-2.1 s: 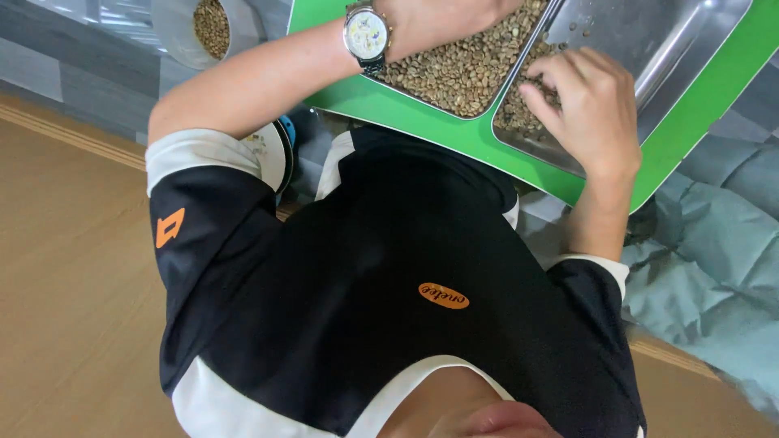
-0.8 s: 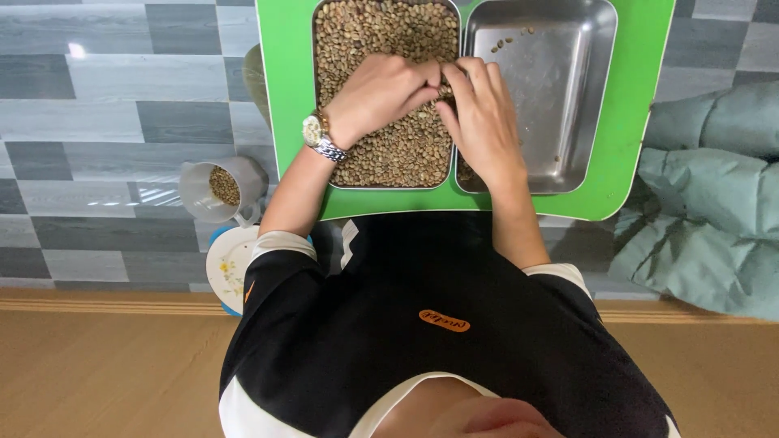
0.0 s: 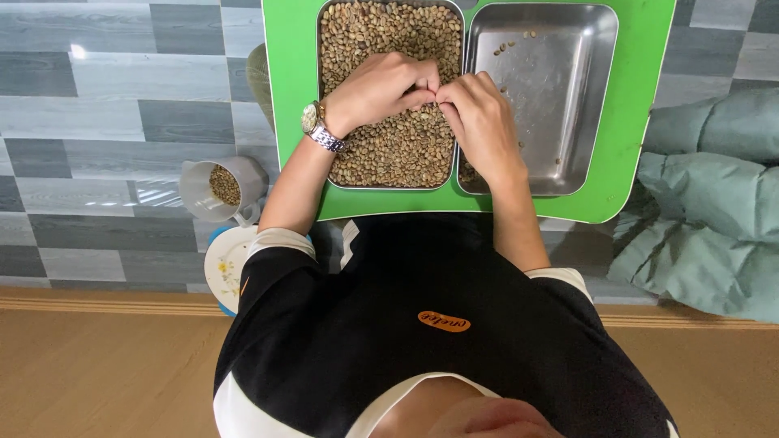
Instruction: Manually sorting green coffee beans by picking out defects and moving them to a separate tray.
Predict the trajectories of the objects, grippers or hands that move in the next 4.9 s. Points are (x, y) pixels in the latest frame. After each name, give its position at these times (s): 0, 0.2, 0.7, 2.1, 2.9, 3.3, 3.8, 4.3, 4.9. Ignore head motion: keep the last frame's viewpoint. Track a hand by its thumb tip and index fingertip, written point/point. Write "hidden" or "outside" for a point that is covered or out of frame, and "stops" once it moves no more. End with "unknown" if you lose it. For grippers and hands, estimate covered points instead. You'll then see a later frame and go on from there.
green coffee bean: (436, 96) (437, 98) (465, 118) hidden hidden hidden hidden hidden hidden
green coffee bean: hidden hidden hidden (439, 121) (478, 131) hidden hidden hidden hidden
green coffee bean: hidden hidden hidden hidden hidden hidden (439, 96) (442, 120) (447, 128)
left hand: (430, 99)/(428, 92) (427, 100)/(428, 92) (436, 101)/(439, 96) (440, 130)/(431, 121) (439, 98)/(435, 71) (434, 95)/(428, 84) (439, 102)/(428, 91) (442, 129)/(435, 121) (447, 121)/(431, 112)
right hand: (442, 102)/(444, 100) (442, 105)/(446, 104) (467, 126)/(470, 117) (438, 122)/(444, 115) (483, 134)/(482, 132) (485, 147)/(484, 143) (469, 134)/(473, 117) (444, 124)/(447, 116) (450, 131)/(456, 126)

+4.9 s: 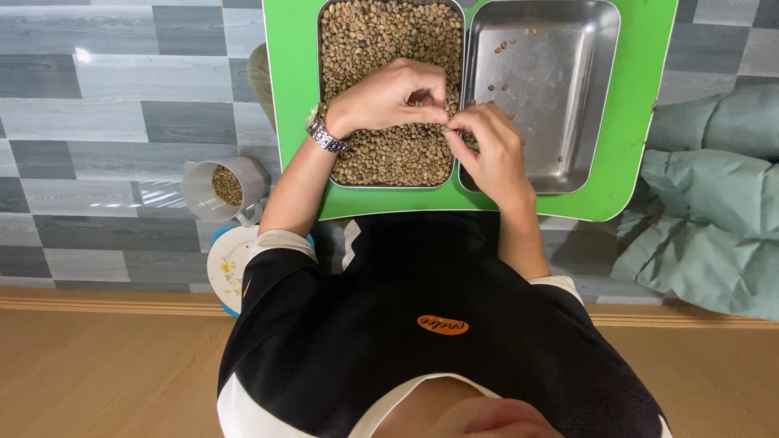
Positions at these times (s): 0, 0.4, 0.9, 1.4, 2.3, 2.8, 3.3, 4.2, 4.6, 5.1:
green coffee bean: (447, 127) (472, 138) hidden hidden hidden hidden hidden hidden hidden hidden
left hand: (447, 120)/(430, 111) (433, 123)/(436, 89) (435, 115)/(427, 102) (435, 117)/(432, 111) (427, 109)/(422, 103) (434, 113)/(429, 104) (433, 132)/(433, 109) (432, 114)/(426, 105) stops
right hand: (450, 130)/(455, 124) (476, 139)/(481, 137) (478, 147)/(487, 146) (458, 135)/(463, 115) (436, 147)/(437, 137) (437, 144)/(439, 144) (449, 139)/(452, 137) (436, 165)/(441, 140) (427, 163)/(424, 150) (426, 158)/(430, 154)

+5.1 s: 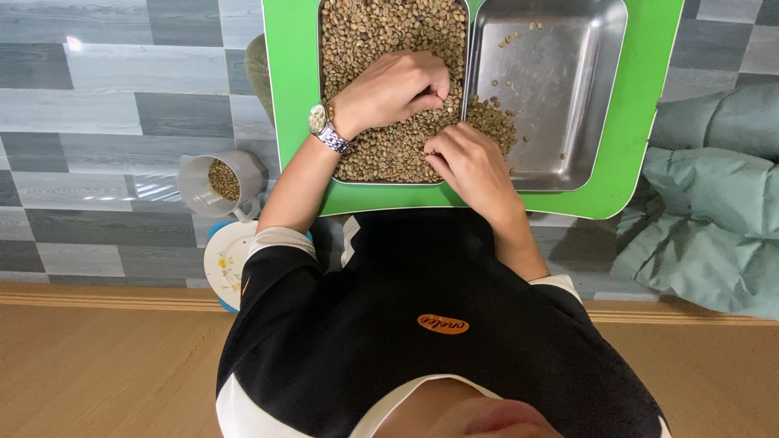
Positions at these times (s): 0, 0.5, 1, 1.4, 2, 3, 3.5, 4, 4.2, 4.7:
green coffee bean: hidden hidden hidden hidden (447, 118) (456, 116) (456, 117) (457, 109) (451, 109) (471, 118)
left hand: (433, 104)/(428, 99) (438, 98)/(434, 94) (440, 112)/(436, 103) (449, 132)/(438, 105) (446, 132)/(442, 109) (451, 121)/(447, 112) (451, 123)/(446, 112) (453, 115)/(451, 102) (444, 111)/(450, 98) (445, 114)/(448, 110)
right hand: (429, 154)/(433, 150) (428, 151)/(432, 149) (432, 148)/(433, 145) (464, 127)/(469, 121) (449, 120)/(458, 115) (458, 119)/(468, 112) (461, 117)/(468, 108) (460, 113)/(467, 108) (455, 117)/(459, 108) (475, 126)/(476, 114)

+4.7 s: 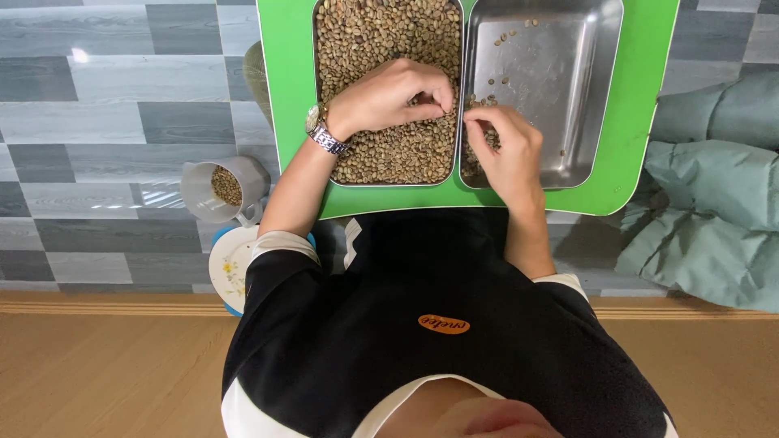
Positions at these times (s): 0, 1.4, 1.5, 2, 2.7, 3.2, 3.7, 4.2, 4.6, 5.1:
green coffee bean: hidden (440, 121) (443, 122) (451, 145) hidden hidden hidden hidden hidden hidden
left hand: (439, 114)/(443, 109) (443, 129)/(452, 107) (443, 131)/(451, 110) (421, 150)/(410, 125) (415, 136)/(407, 132) (411, 134)/(403, 134) (381, 150)/(378, 151) (363, 147)/(360, 149) (371, 165)/(367, 165) (378, 179)/(376, 178)
right hand: (470, 125)/(470, 113) (440, 128)/(443, 119) (440, 129)/(446, 121) (455, 145)/(459, 143) (422, 146)/(424, 137) (411, 144)/(409, 124) (410, 148)/(409, 133) (406, 140)/(405, 135) (411, 140)/(411, 131) (413, 146)/(412, 138)

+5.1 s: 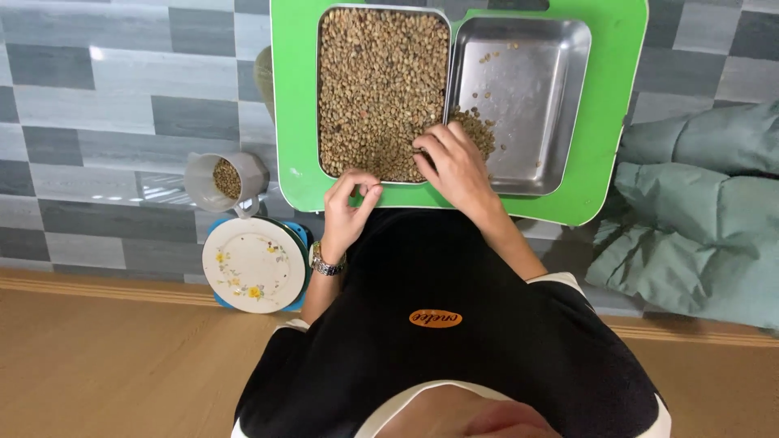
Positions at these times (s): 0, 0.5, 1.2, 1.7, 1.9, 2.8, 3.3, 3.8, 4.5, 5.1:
green coffee bean: hidden hidden hidden hidden hidden (416, 146) (415, 146) (447, 143) hidden hidden
left hand: (381, 184)/(379, 182) (394, 161)/(390, 161) (412, 124)/(413, 124) (406, 123)/(415, 119) (408, 122)/(416, 119) (412, 124)/(418, 123) (411, 124)/(417, 121) (414, 126)/(419, 123) (427, 146)/(418, 145) (418, 130)/(411, 132)
right hand: (417, 153)/(416, 146) (418, 143)/(417, 130) (415, 139)/(415, 138) (416, 142)/(412, 140) (415, 144)/(414, 131) (419, 146)/(420, 144) (420, 146)/(418, 146) (451, 144)/(448, 143) (421, 144)/(419, 135) (432, 147)/(433, 146)

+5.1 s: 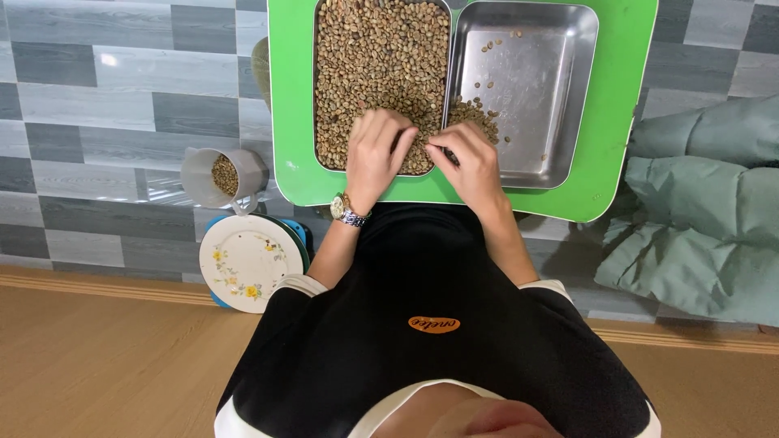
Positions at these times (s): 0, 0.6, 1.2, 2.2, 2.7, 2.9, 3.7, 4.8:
green coffee bean: (427, 144) (460, 147) hidden hidden hidden hidden hidden hidden
green coffee bean: hidden hidden hidden (424, 139) (424, 143) (429, 143) (471, 144) hidden
left hand: (416, 127)/(410, 128) (387, 113)/(384, 94) (395, 110)/(393, 110) (422, 139)/(424, 133) (424, 141)/(424, 136) (424, 140)/(424, 135) (420, 136)/(409, 144) (425, 142)/(422, 138)
right hand: (431, 144)/(432, 143) (463, 146)/(467, 151) (457, 146)/(461, 144) (428, 142)/(424, 135) (427, 143)/(428, 143) (431, 140)/(431, 143) (470, 142)/(472, 146) (431, 142)/(430, 141)

